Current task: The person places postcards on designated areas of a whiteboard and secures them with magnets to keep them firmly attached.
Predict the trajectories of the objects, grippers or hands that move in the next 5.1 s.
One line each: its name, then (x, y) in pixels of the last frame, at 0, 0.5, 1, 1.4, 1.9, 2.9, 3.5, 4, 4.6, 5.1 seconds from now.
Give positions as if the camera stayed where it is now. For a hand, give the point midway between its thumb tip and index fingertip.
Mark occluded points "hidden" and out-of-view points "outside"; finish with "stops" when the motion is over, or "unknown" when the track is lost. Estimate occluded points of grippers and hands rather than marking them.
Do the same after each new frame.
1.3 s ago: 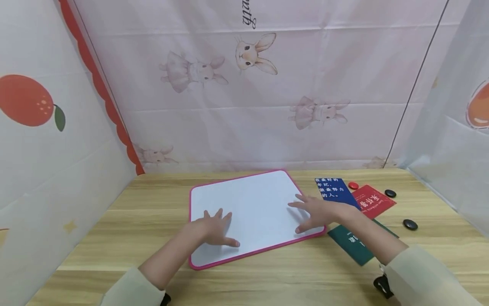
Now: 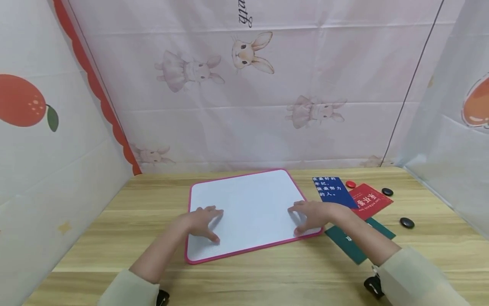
left hand: (217, 226) (198, 219) (197, 217) (197, 215) (198, 213) (197, 222) (198, 223) (199, 226) unknown
right hand: (287, 221) (292, 209) (294, 208) (294, 209) (294, 211) (293, 218) (292, 221) (290, 225) (290, 231) (290, 231)

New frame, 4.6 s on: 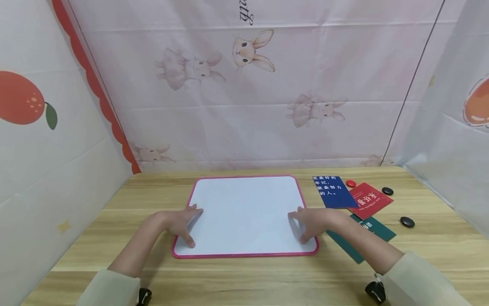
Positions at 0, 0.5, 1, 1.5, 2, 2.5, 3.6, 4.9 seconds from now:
dark green postcard: (358, 238) (358, 238) (358, 238) (358, 238) (358, 238) (358, 238) (355, 238) (347, 227)
right hand: (290, 229) (290, 230) (290, 229) (290, 228) (296, 218) (309, 215) (336, 232) (333, 220)

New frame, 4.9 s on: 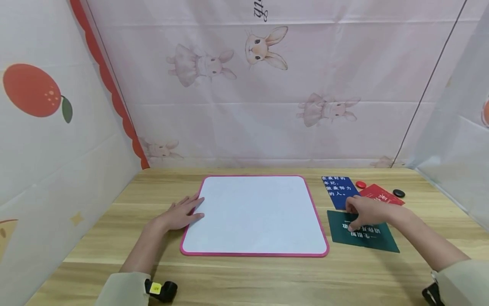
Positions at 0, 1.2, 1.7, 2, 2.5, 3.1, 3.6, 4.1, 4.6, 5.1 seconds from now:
dark green postcard: (363, 231) (350, 227) (346, 226) (343, 223) (341, 217) (336, 213) (330, 209) (323, 208) (319, 205) (314, 202)
right hand: (343, 222) (344, 209) (344, 208) (344, 208) (343, 205) (340, 201) (335, 199) (329, 197) (325, 195) (321, 192)

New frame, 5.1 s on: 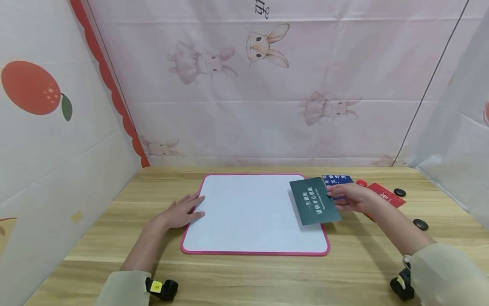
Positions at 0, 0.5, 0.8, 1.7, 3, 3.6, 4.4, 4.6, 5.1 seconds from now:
dark green postcard: (315, 201) (309, 199) (307, 199) (298, 199) (295, 202) stops
right hand: (322, 191) (318, 189) (315, 189) (309, 188) (303, 195) stops

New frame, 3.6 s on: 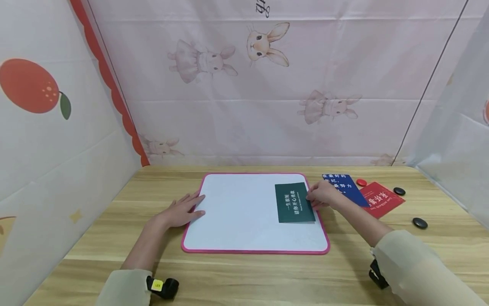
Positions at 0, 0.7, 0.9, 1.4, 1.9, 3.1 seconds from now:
right hand: (303, 197) (303, 196) (303, 197) (303, 196) (304, 194) (333, 181)

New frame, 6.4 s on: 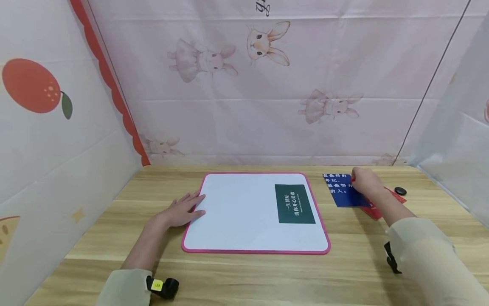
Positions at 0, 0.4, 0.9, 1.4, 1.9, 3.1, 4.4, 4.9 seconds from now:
round red magnet: (353, 178) (349, 177) (345, 178) (339, 178) (330, 178) (317, 179) (308, 180) (303, 180)
right hand: (350, 182) (346, 181) (342, 181) (335, 181) (326, 181) (312, 181) (302, 181) (297, 181)

